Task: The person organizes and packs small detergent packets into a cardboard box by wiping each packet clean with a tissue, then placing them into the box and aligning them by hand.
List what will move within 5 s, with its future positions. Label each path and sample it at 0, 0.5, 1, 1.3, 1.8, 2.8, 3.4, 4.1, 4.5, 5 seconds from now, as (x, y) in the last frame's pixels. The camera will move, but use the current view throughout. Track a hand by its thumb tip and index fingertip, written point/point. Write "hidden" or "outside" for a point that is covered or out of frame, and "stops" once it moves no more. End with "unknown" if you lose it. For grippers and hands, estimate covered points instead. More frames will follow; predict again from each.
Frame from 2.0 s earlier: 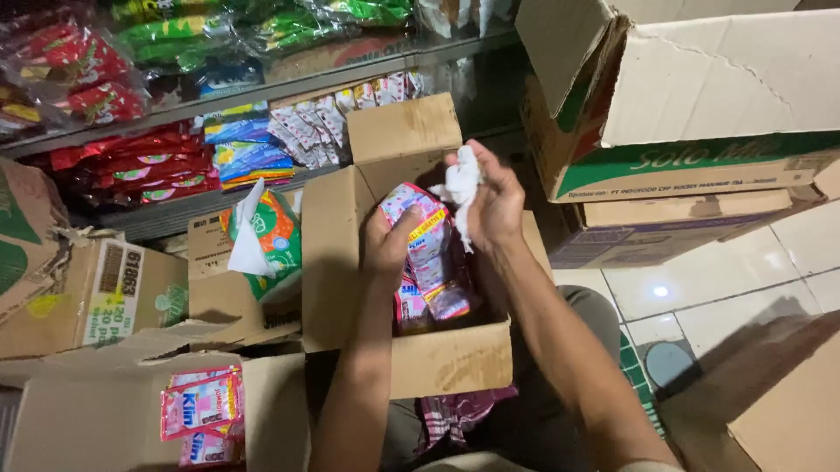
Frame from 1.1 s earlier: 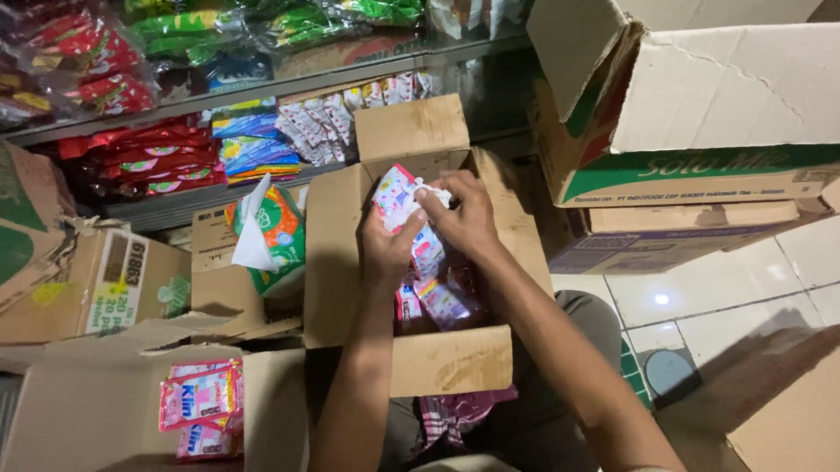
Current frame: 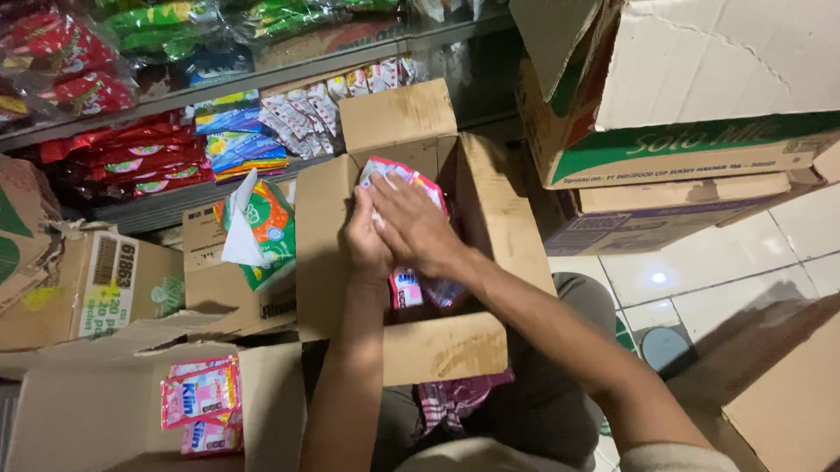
strip of pink detergent packets: (413, 190) (398, 220) (419, 215) (392, 200) (430, 195) (380, 206) (397, 214) (381, 153) (384, 159) (409, 193)
crumpled white tissue: (378, 216) (431, 187) (449, 171) (424, 153) (400, 175) (421, 178) (433, 183) hidden hidden hidden
left hand: (351, 192)/(371, 174) (356, 186)/(375, 167) (412, 193)/(420, 195) (348, 193)/(385, 186) (371, 177)/(348, 188) (339, 201)/(369, 171) (321, 172)/(359, 149) (348, 146)/(392, 132) (345, 165)/(389, 140) (374, 179)/(400, 162)
right hand: (377, 224)/(368, 191) (406, 184)/(405, 181) (445, 165)/(436, 141) (396, 196)/(394, 157) (382, 207)/(373, 191) (389, 204)/(393, 167) (412, 177)/(412, 177) (380, 207)/(378, 165) (372, 214)/(370, 175) (422, 192)/(439, 154)

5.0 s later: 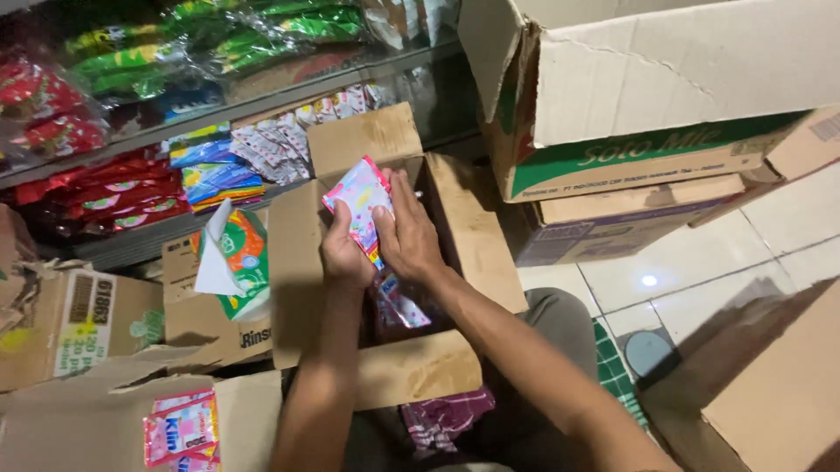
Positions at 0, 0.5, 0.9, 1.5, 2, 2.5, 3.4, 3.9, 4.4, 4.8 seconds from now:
strip of pink detergent packets: (366, 214) (400, 227) (397, 232) (388, 273) (388, 266) (369, 210) (351, 227) (389, 235) (374, 234) (364, 274)
crumpled white tissue: hidden (426, 188) (425, 196) (392, 174) (367, 198) (340, 225) (393, 196) (417, 183) (385, 159) (364, 180)
left hand: (331, 203)/(358, 184) (389, 202)/(409, 192) (389, 202)/(386, 201) (323, 208)/(358, 184) (325, 217)/(377, 205) (271, 225)/(349, 189) (299, 198)/(338, 176) (357, 207)/(368, 195) (329, 197)/(361, 193) (294, 210)/(351, 185)
right hand: (376, 212)/(393, 175) (424, 193)/(427, 168) (439, 178)/(427, 161) (360, 202)/(356, 189) (351, 198)/(353, 196) (316, 264)/(311, 244) (366, 229)/(370, 196) (397, 178)/(400, 180) (363, 159)/(374, 161) (321, 216)/(325, 182)

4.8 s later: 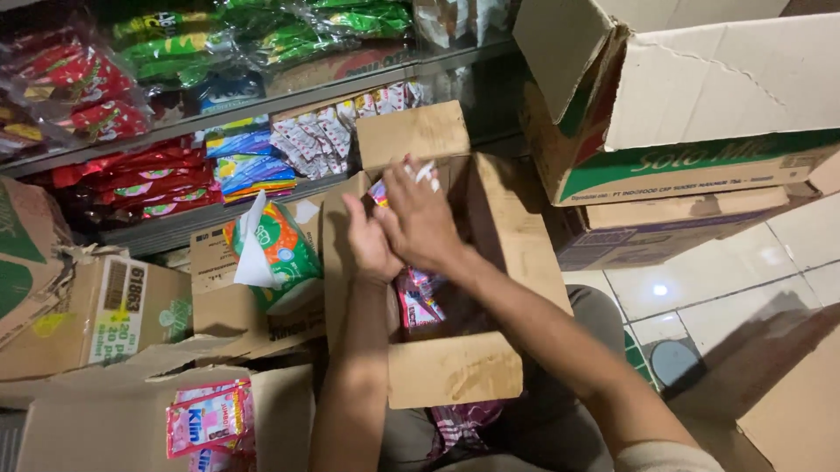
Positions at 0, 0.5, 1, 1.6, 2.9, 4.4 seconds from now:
strip of pink detergent packets: (409, 269) (419, 200) (389, 201) (416, 258) (404, 210) (423, 224)
crumpled white tissue: (424, 173) (391, 183) (408, 197) (382, 205) hidden (454, 199)
left hand: (344, 200)/(401, 178) (321, 191)/(374, 181) (330, 203)/(383, 185) (403, 204)/(395, 193) (298, 204)/(375, 190) (425, 205)/(424, 194)
right hand: (378, 207)/(384, 173) (360, 219)/(361, 206) (389, 246)/(372, 208) (397, 200)/(381, 188) (381, 269)/(360, 239) (434, 194)/(441, 176)

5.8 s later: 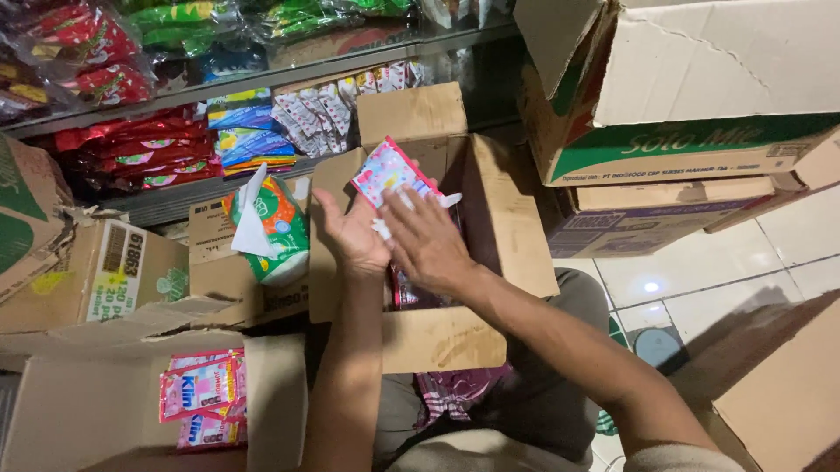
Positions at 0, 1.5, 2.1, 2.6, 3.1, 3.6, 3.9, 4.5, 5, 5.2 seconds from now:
strip of pink detergent packets: (390, 180) (431, 216) (422, 219) (418, 239) (413, 248) (415, 266) (390, 196) (388, 202) (415, 214) (407, 199)
crumpled white tissue: (409, 207) (462, 176) (465, 171) (430, 176) (395, 169) (376, 185) (370, 224) (413, 196) (441, 172) (433, 167)
left hand: (300, 193)/(375, 163) (432, 204)/(435, 207) (424, 219)/(424, 217) (423, 203)/(427, 226) (356, 200)/(413, 177) (342, 194)/(391, 170) (304, 198)/(370, 182) (312, 190)/(358, 167) (383, 188)/(402, 176) (416, 195)/(404, 173)
right hand: (389, 241)/(381, 208) (431, 186)/(441, 188) (435, 187)/(446, 177) (414, 189)/(423, 168) (403, 182)/(396, 169) (384, 201)/(380, 181) (381, 247)/(371, 213) (401, 218)/(407, 208) (436, 177)/(435, 195) (424, 183)/(424, 172)

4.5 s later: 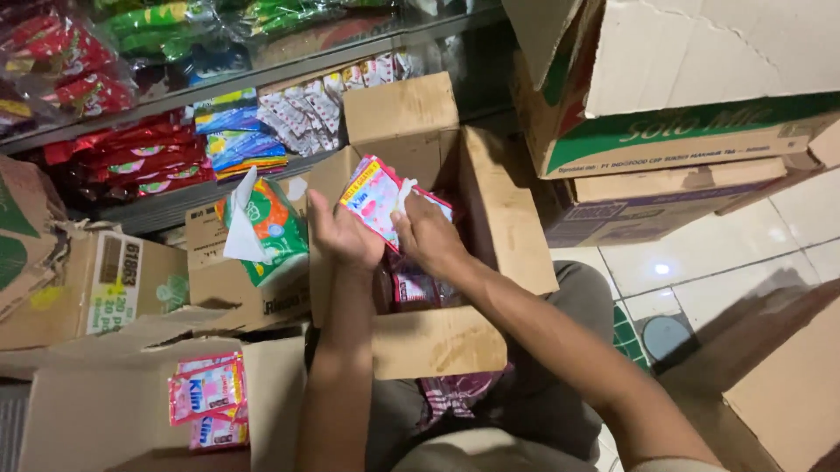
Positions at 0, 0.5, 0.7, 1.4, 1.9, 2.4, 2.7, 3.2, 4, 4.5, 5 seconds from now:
strip of pink detergent packets: (381, 201) (408, 212) (399, 197) (396, 206) (376, 192) (408, 245) (405, 185) (377, 202) (395, 203) (414, 218) (401, 184)
crumpled white tissue: (406, 194) (433, 169) (424, 164) (434, 177) (394, 182) (406, 138) (354, 203) (386, 167) (437, 188) (455, 164) (420, 182)
left hand: (302, 193)/(349, 167) (375, 187)/(394, 174) (408, 193)/(396, 170) (355, 185)/(373, 165) (325, 191)/(357, 162) (347, 199)/(389, 168) (307, 206)/(352, 176) (297, 209)/(355, 164) (329, 201)/(364, 167) (396, 198)/(410, 212) (316, 200)/(365, 176)
right hand: (394, 217)/(401, 206) (427, 173)/(427, 192) (416, 180)/(415, 169) (422, 176)/(423, 172) (388, 227)/(385, 186) (392, 178)/(391, 146) (363, 241)/(352, 210) (388, 189)/(385, 169) (416, 186)/(420, 187) (438, 161)/(440, 150) (363, 227)/(350, 202)

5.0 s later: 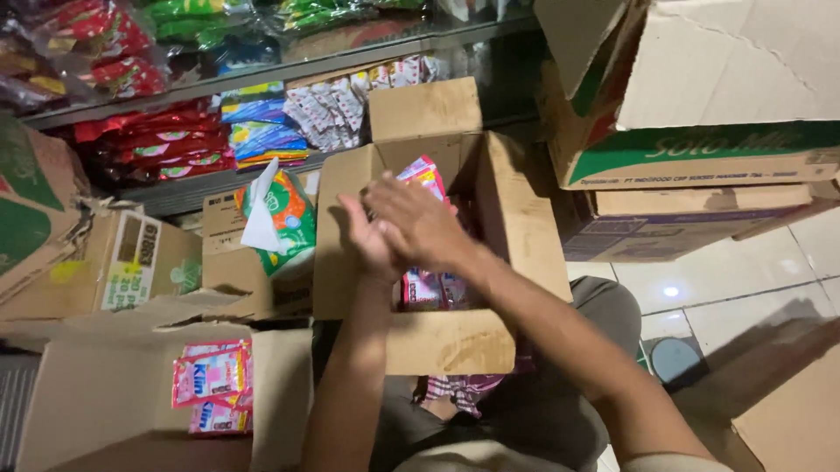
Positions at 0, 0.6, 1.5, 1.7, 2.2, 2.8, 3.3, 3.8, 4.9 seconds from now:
strip of pink detergent packets: (423, 184) (398, 184) (402, 194) (411, 202) (415, 200) (436, 216) (442, 198) (403, 188) (383, 172)
crumpled white tissue: (441, 183) (393, 204) (414, 204) (421, 200) (440, 189) (465, 175) (465, 137) (455, 179) (407, 179)
left hand: (336, 194)/(387, 173) (360, 183)/(386, 183) (384, 181)/(394, 184) (383, 188)/(399, 193) (390, 181)/(422, 194) (391, 194)/(402, 229) (447, 200)/(446, 207) (415, 183)/(411, 195) (355, 176)/(382, 161)
right hand: (381, 225)/(369, 198) (393, 234)/(386, 206) (400, 238)/(395, 221) (412, 233)/(407, 222) (389, 278)/(379, 237) (458, 183)/(453, 173) (435, 147)/(438, 129) (427, 188)/(435, 170) (378, 218)/(371, 185)

